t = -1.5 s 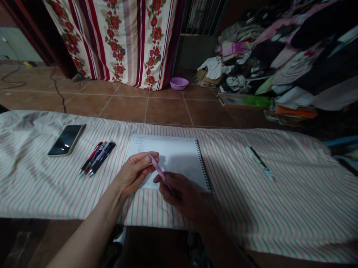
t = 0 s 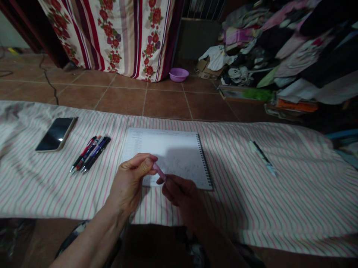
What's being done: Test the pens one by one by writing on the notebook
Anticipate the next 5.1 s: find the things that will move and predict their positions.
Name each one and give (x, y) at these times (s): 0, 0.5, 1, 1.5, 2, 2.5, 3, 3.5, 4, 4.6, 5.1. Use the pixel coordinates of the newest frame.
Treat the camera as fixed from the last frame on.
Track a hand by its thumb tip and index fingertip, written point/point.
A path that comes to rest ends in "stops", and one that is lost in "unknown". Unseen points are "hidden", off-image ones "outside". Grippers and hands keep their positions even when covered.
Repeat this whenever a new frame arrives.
pink pen: (159, 172) (162, 173) (159, 185) (159, 192) (157, 182) (143, 176) (115, 156) (115, 153) (111, 161) stops
black pen: (97, 154) (97, 154) (97, 154) (97, 154) (97, 154) (97, 154) (97, 154) (97, 154) (99, 146) (98, 138) (126, 147)
left hand: (158, 159)/(155, 160) (161, 160)/(161, 157) (154, 172)/(161, 173) (161, 180)/(164, 181) (158, 169)/(157, 169) (146, 162)/(150, 162) (117, 156)/(117, 158) (116, 151)/(115, 150) (102, 152)/(101, 148) (101, 144)/(100, 144) (123, 142)/(122, 144)
right hand: (165, 178)/(158, 187) (168, 183)/(162, 191) (168, 197)/(159, 209) (168, 201)/(162, 211) (164, 188)/(160, 202) (142, 170)/(134, 174) (136, 172)/(133, 172) (142, 171)/(138, 172) (146, 171)/(142, 172) (150, 169)/(145, 170) (148, 170)/(150, 159)

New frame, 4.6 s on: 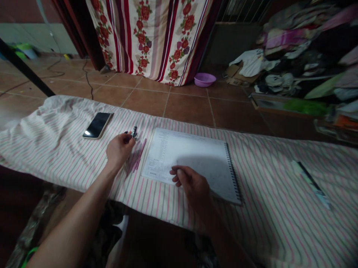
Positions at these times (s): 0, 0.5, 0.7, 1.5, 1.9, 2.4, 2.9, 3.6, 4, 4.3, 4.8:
black pen: (134, 134) (163, 145) (176, 152) (184, 153) (193, 155) (213, 167) (200, 166) (196, 167) (200, 167) stops
left hand: (133, 139)/(132, 139) (157, 140)/(155, 142) (167, 146)/(163, 147) (173, 151)/(174, 147) (172, 155)/(174, 151) (195, 172)/(194, 166) (186, 171)/(190, 163) (189, 173)/(190, 163) (189, 174)/(193, 164) (188, 174)/(190, 165) (187, 172)/(188, 164)
right hand: (178, 170)/(172, 170) (177, 171)/(178, 160) (182, 168)/(183, 160) (194, 164)/(195, 158) (200, 162)/(200, 156) (217, 163)/(214, 156) (197, 167)/(194, 164) (201, 164)/(196, 164) (201, 164)/(198, 165) (201, 166)/(198, 167) (203, 164)/(199, 163)

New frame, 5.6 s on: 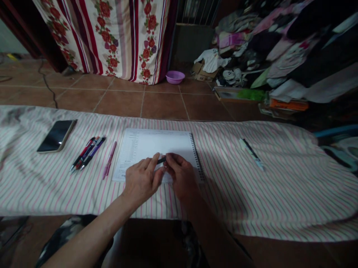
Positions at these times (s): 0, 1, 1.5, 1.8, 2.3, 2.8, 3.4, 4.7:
pink pen: (110, 160) (73, 152) stops
left hand: (162, 169)/(160, 155) (76, 149)/(73, 151) (153, 165)/(152, 153) (160, 167)/(161, 159) (159, 167)/(160, 159) (157, 166)/(157, 161) (157, 168)/(158, 162) (155, 168)/(157, 163)
right hand: (168, 155)/(168, 155) (175, 149)/(177, 149) (164, 154)/(164, 153) (167, 156)/(166, 154) (165, 156)/(167, 158) (166, 155)/(165, 157) (165, 156)/(164, 158) (164, 156)/(162, 159)

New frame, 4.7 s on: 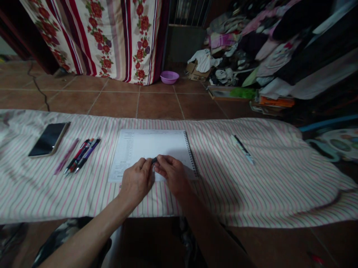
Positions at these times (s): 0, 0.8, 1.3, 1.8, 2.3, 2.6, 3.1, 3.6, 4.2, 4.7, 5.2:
black pen: (154, 160) (153, 160) (151, 161) (154, 159) (156, 158) (156, 158) (153, 161) (154, 161) (154, 162) (155, 163) (158, 167)
silver pen tip cone: hidden hidden (159, 155) (172, 151) (175, 153) (174, 152) (174, 154) (174, 155) (178, 155) (176, 154) (169, 157)
left hand: (150, 167)/(152, 163) (151, 167)/(151, 162) (151, 166)/(151, 164) (154, 163)/(152, 164) (156, 163)/(153, 164) (156, 163)/(154, 161) (158, 161)/(157, 161) (158, 162)/(157, 161) (158, 161)/(156, 162) (159, 162)/(159, 160) (164, 164)/(164, 159)
right hand: (158, 155)/(157, 158) (160, 154)/(158, 154) (162, 152)/(161, 152) (173, 148)/(172, 148) (176, 154)/(173, 152) (176, 153)/(173, 151) (174, 155)/(172, 153) (175, 155)/(173, 154) (179, 154)/(178, 151) (178, 153)/(177, 153) (171, 156)/(170, 156)

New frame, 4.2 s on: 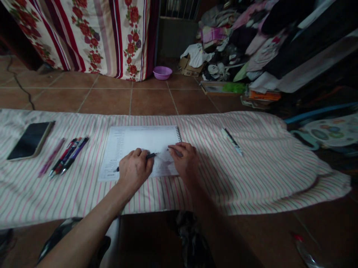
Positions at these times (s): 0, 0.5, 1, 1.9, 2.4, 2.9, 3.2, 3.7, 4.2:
silver pen tip cone: (170, 150) (168, 149) (160, 152) (167, 149) (178, 151) (180, 153) (180, 152) (178, 154) hidden
left hand: (150, 157)/(148, 158) (151, 158)/(151, 156) (155, 159)/(156, 154) (152, 159)/(152, 156) (148, 159)/(149, 155) (148, 159)/(148, 155) stops
right hand: (170, 148)/(169, 146) (170, 148)/(169, 148) (163, 151)/(162, 151) (169, 149)/(168, 148) (175, 150)/(174, 147) (176, 151)/(175, 146) (177, 152)/(176, 146) (175, 154)/(174, 147) (157, 156)/(157, 149)

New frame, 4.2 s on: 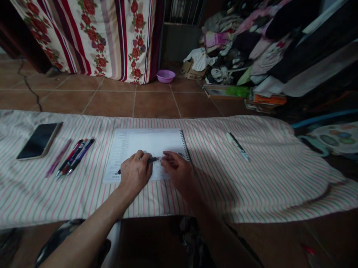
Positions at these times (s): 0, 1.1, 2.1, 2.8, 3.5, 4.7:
black pen: (147, 161) (140, 158) (133, 158) (131, 156) (135, 158) (139, 161)
black pen grip sleeve: (154, 159) (153, 151) (166, 145) (148, 156) hidden (131, 151)
left hand: (150, 161)/(150, 159) (139, 161)/(139, 158) (132, 162)/(133, 162) (131, 160)/(131, 160) (135, 160)/(136, 160) (140, 164)/(140, 163)
right hand: (162, 160)/(162, 153) (157, 149)/(157, 146) (168, 143)/(171, 141) (147, 154)/(152, 152) (149, 156)/(148, 153) (157, 149)/(157, 150)

